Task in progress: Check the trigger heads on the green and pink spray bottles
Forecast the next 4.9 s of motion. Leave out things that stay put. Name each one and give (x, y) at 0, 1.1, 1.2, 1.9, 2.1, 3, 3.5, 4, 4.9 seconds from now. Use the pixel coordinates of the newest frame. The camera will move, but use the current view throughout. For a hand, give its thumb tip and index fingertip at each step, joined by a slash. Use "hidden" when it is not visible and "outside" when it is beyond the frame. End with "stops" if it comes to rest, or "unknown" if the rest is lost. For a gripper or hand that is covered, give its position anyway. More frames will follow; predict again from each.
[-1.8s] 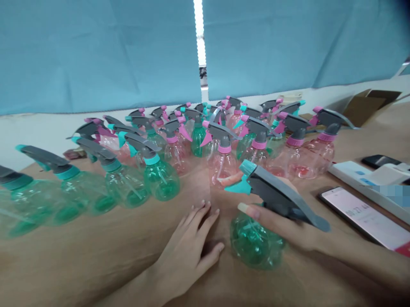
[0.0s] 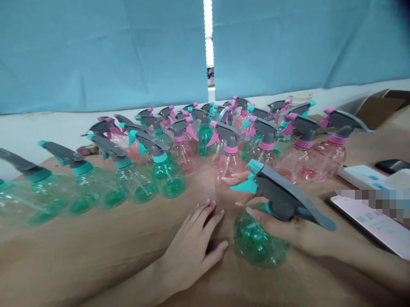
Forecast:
green spray bottle with grey and teal trigger head: hidden hidden (267, 219) (261, 202) (262, 202) (264, 202) hidden hidden (268, 202)

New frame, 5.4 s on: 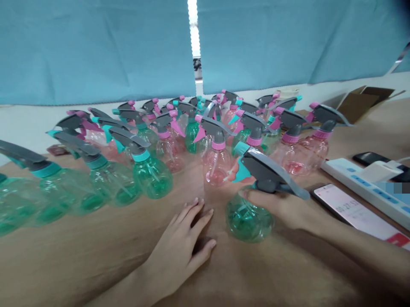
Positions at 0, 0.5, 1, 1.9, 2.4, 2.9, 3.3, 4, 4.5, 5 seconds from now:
green spray bottle with grey and teal trigger head: (255, 200) (254, 200) (254, 200) (255, 200) (254, 200) (256, 202) (256, 202) (259, 210) (255, 207) (214, 213)
left hand: (212, 240)/(214, 213) (212, 241)/(214, 213) (213, 240)/(214, 213) (212, 241)/(214, 213) (212, 241)/(214, 213) (212, 240)/(214, 214) (212, 241)/(213, 214) (211, 239)/(212, 213) (200, 237)/(203, 214) (180, 247)/(186, 223)
right hand: (250, 193)/(248, 194) (244, 190)/(257, 191) (239, 191)/(229, 183) (240, 190)/(238, 183) (242, 188)/(239, 184) (248, 191)/(251, 184) (249, 194)/(254, 185) (234, 199)/(244, 192) (256, 229)/(258, 190) (217, 233)/(220, 191)

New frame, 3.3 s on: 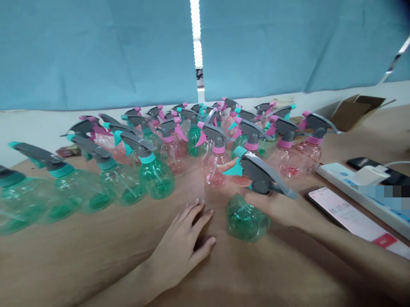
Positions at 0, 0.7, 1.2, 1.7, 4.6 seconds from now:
green spray bottle with grey and teal trigger head: (252, 200) (253, 205) (252, 205) (216, 209) (187, 168)
left hand: (212, 239)/(214, 214) (211, 237)/(212, 213) (201, 235)/(204, 214) (182, 244)/(187, 222) (180, 240)/(211, 249)
right hand: (246, 194)/(250, 186) (232, 197)/(242, 192) (252, 226)/(255, 191) (217, 229)/(220, 191) (210, 169)/(222, 150)

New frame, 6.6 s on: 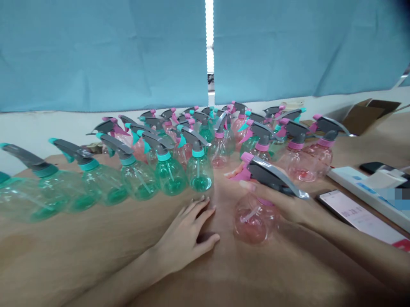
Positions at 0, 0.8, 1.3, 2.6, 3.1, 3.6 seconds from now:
right hand: (242, 184)/(246, 185) (245, 180)/(247, 191) (241, 189)/(232, 175) (244, 189)/(242, 190) unknown

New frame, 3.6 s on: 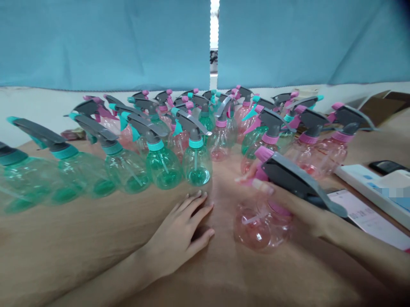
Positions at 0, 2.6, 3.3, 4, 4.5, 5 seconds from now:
right hand: (253, 182)/(244, 184) (248, 187)/(235, 168) (239, 198)/(232, 172) (245, 196)/(245, 184) (245, 196)/(241, 182) (254, 200)/(245, 194)

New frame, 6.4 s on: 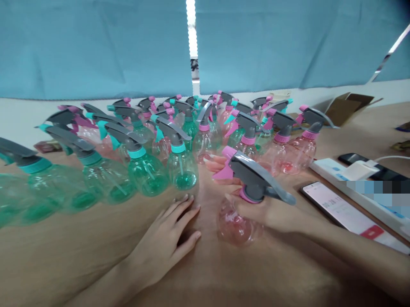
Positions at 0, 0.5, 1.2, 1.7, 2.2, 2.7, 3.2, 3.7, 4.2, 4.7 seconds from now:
pink spray bottle with grey and pink trigger head: (243, 207) (244, 207) (243, 202) (245, 197) (245, 197) (246, 197) (247, 200) (236, 188) (215, 158) (214, 157)
right hand: (235, 201)/(211, 180) (234, 202)/(228, 202) (238, 198)/(225, 186) (241, 190)/(247, 188) unknown

